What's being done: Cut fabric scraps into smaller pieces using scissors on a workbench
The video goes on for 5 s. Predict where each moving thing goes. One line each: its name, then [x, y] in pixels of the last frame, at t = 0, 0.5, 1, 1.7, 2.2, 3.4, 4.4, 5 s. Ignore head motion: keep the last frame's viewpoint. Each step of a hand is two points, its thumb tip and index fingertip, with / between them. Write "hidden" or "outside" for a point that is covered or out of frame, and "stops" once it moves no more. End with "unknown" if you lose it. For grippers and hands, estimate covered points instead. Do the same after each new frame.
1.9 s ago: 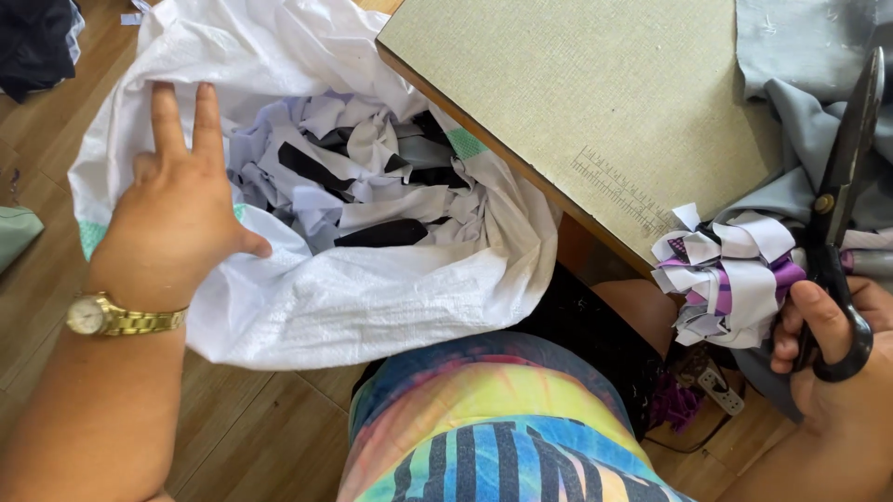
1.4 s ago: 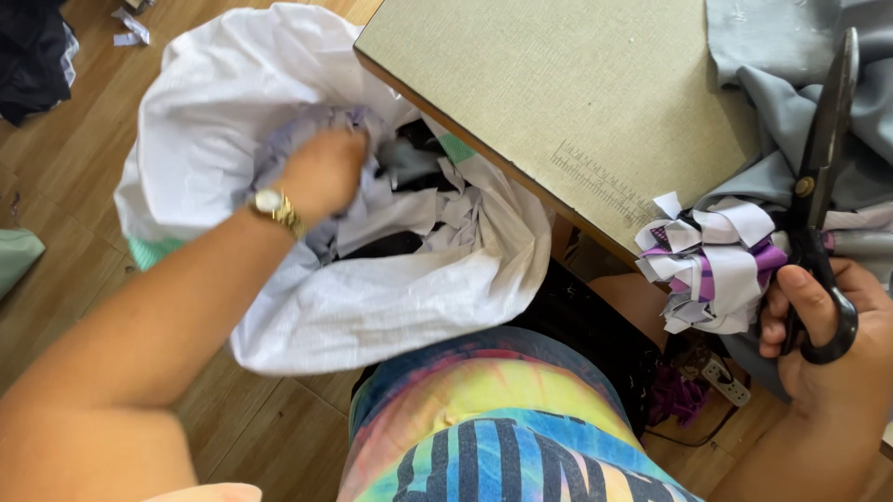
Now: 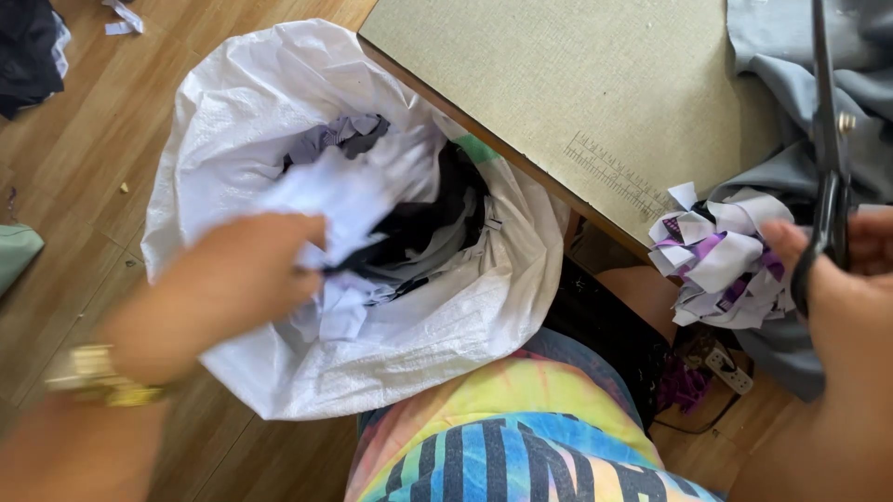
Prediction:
black tailor scissors: [833, 146] [769, 82] stops
white woven sack of scraps: [356, 230] [356, 230] [365, 242] [338, 213] [324, 225] [321, 245] [321, 245] [340, 225]
plain lavender-white fabric: [332, 209] [226, 123] [233, 207] [198, 156] [256, 192] [312, 255] [311, 213] [281, 189]
black fabric scrap: [419, 223] [338, 208] [391, 200] [319, 211] [308, 146] [308, 146] [308, 146] [266, 239]
left hand: [305, 283]/[325, 262] outside/[30, 141] [174, 67]/[157, 43] [282, 165]/[280, 173] [457, 249]/[491, 211] [251, 300]/[334, 214] [294, 162]/[262, 113] [363, 264]/[389, 261]
right hand: [769, 221]/[823, 230] [705, 164]/[784, 164] [482, 258]/[487, 223] [529, 265]/[516, 218] [510, 249]/[510, 167] [434, 261]/[449, 175] [422, 255]/[431, 239] [508, 299]/[500, 245]

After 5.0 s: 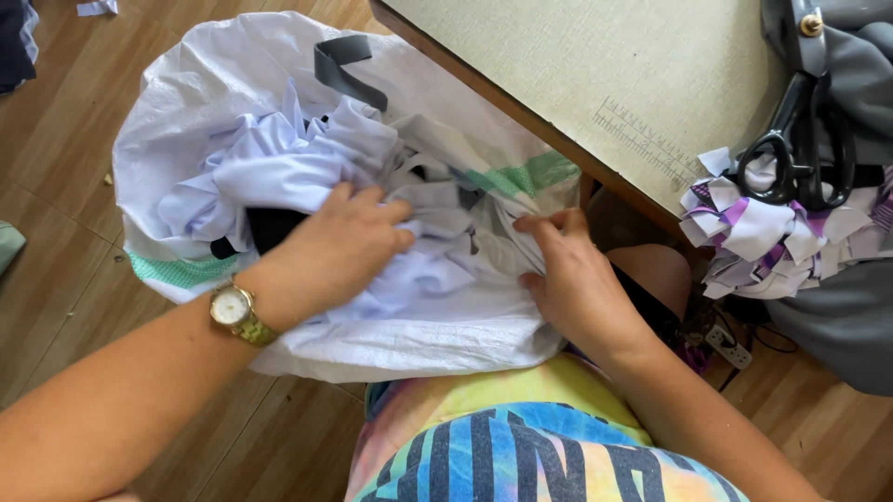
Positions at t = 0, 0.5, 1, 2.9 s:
white woven sack of scraps: [356, 209] [366, 218] [371, 210] [369, 240]
plain lavender-white fabric: [286, 174] [240, 107] [277, 133] hidden
black fabric scrap: [272, 227] [205, 181] [241, 220] [241, 220]
long purple patterned fabric: hidden [440, 231] [453, 239] [249, 54]
left hand: [375, 250]/[402, 247] [318, 186]/[322, 178] [430, 225]/[439, 211] unknown
right hand: [527, 283]/[518, 227] [535, 312]/[541, 207] [535, 319]/[539, 216] [628, 94]/[652, 57]

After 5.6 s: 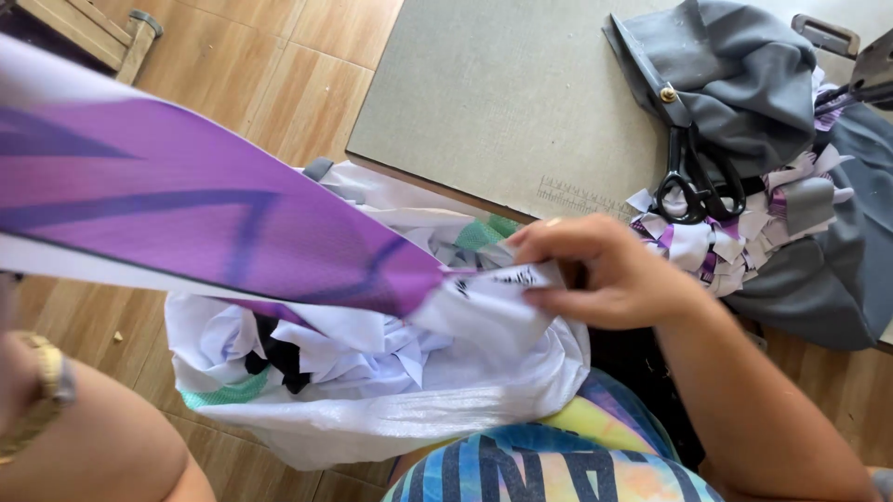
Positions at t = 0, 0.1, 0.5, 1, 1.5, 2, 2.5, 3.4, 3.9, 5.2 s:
black tailor scissors: [674, 112] [674, 112] [674, 112] [674, 112] [674, 112] [694, 71] [673, 202] [557, 214] [550, 205] [576, 203]
long purple patterned fabric: [223, 223] [196, 209] [297, 201] [404, 169] [446, 156] [444, 159] [445, 160] [449, 167] [454, 169] hidden
white fabric piece with black lettering: [491, 304] [511, 282] [706, 149] [561, 108] [553, 65] [511, 54] [503, 67] [509, 79] [513, 75] [536, 56]
right hand: [528, 303]/[512, 274] [560, 282]/[561, 260] [806, 46]/outside [566, 80]/[555, 72] [668, 155]/[673, 139] [686, 198]/[698, 179] [745, 310]/[696, 323] [600, 311]/[610, 313] [588, 302]/[608, 300] [555, 275]/[574, 276]

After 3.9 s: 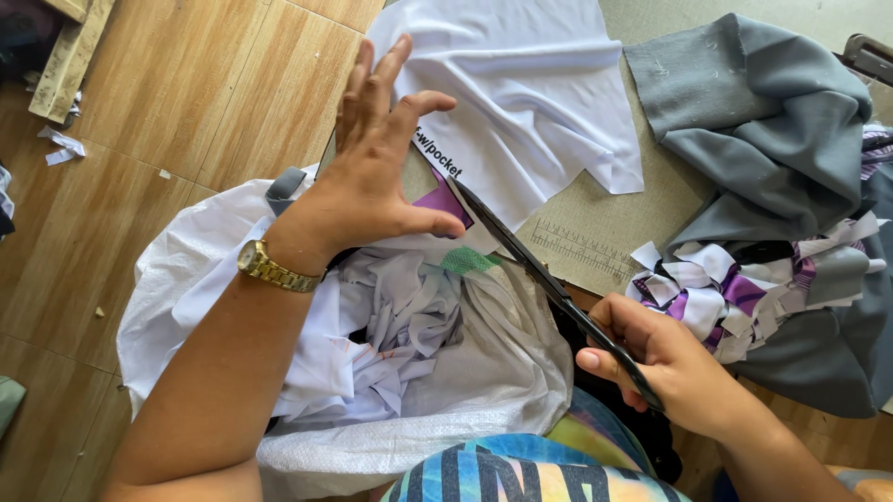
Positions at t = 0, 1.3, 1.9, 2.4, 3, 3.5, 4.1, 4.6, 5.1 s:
black tailor scissors: [547, 286] [586, 303] [638, 299] [722, 312] [703, 315] [670, 287] [629, 303] [630, 291] [627, 277]
long purple patterned fabric: [441, 209] hidden [261, 300] [505, 317] [457, 218] [502, 203] [488, 181] [491, 184] [482, 187]
white fabric piece with black lettering: [516, 98] [543, 229] [429, 377] stops
left hand: [460, 237]/[454, 111] [386, 456]/[487, 282] [372, 247]/[356, 240] [535, 240]/[514, 327] [374, 150]/[370, 132] [492, 241]/[514, 199] [488, 224]/[505, 180] [487, 231]/[506, 187] [486, 235]/[498, 193]
right hand: [581, 357]/[603, 353] [547, 328]/[569, 326] [594, 345]/[610, 340] [652, 376]/[650, 361] [645, 386]/[649, 371] [620, 353]/[641, 350] [618, 373]/[616, 356] [611, 359]/[615, 357] [597, 340]/[611, 343]

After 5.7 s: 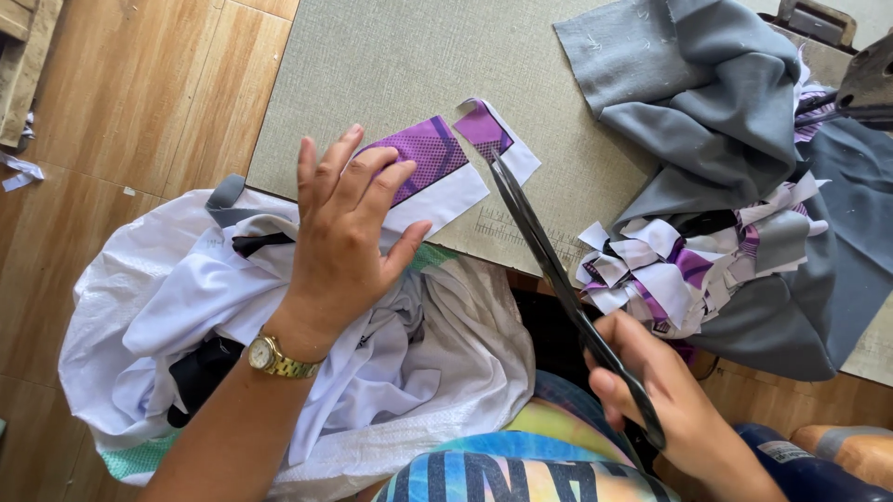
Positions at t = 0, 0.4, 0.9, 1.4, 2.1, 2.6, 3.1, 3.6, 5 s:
black tailor scissors: [564, 290] [539, 312] [525, 291] [501, 265] [536, 238] [572, 334] [531, 328] [513, 293] [534, 267]
long purple patterned fabric: [405, 181] [397, 184] [397, 184] [400, 188] [399, 194] [399, 190] [387, 189] [389, 191] [416, 193]
small purple-white fabric piece: hidden hidden hidden hidden [515, 152] [575, 155] stops
left hand: [428, 218]/[415, 169] [427, 225]/[407, 181] [427, 226]/[399, 189] [427, 225]/[398, 198] [428, 240]/[414, 192] [445, 248]/[421, 174] [414, 221]/[360, 160] [420, 229]/[363, 166] [443, 217]/[442, 187]
right hand: [592, 370]/[594, 363] [570, 385]/[573, 377] [545, 365]/[567, 365] [519, 343]/[543, 342] [549, 316]/[570, 316] [606, 416]/[604, 401] [563, 397]/[565, 383] [533, 369]/[554, 366] [543, 343]/[567, 343]

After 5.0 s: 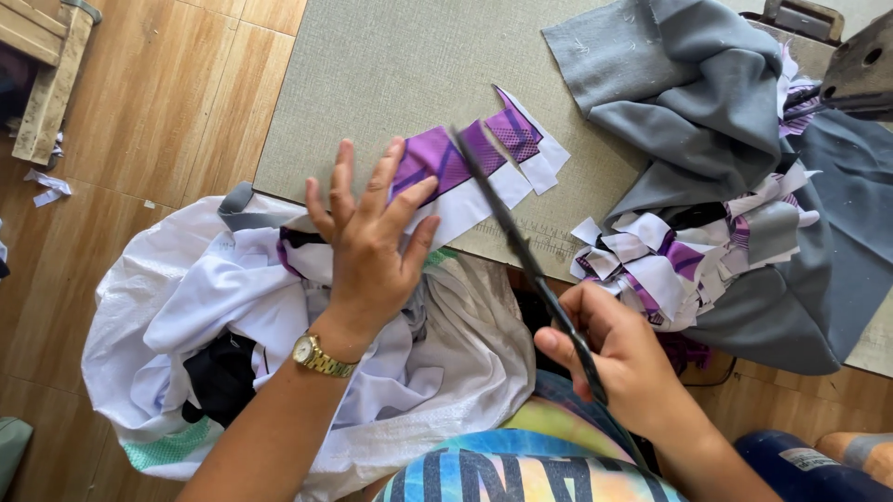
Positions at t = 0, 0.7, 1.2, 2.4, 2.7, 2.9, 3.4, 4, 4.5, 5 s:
black tailor scissors: [527, 262] [523, 267] [558, 247] [522, 286] [505, 264] [508, 269] [517, 236] [524, 316] [516, 283] [499, 279]
long purple patterned fabric: [412, 192] [389, 194] [371, 164] [378, 183] [376, 186] [379, 184] [372, 191] [368, 170] [370, 181] [369, 181]
small purple-white fabric piece: [495, 165] [495, 165] [520, 142] [515, 137] stops
left hand: [438, 215]/[437, 186] [384, 214]/[382, 172] [409, 224]/[403, 172] [421, 253]/[420, 200] [422, 256]/[423, 205] [422, 255]/[424, 204] [419, 254]/[423, 206] [403, 216]/[400, 168] [409, 228]/[386, 161] [408, 225]/[382, 160]
right hand: [537, 335]/[561, 336] [534, 334]/[562, 338] [580, 316]/[593, 332] [537, 355]/[555, 355] [516, 335]/[539, 335] [518, 337]/[546, 340] [522, 304]/[545, 313] [552, 395]/[561, 383] [530, 354]/[536, 349] [517, 358]/[531, 350]

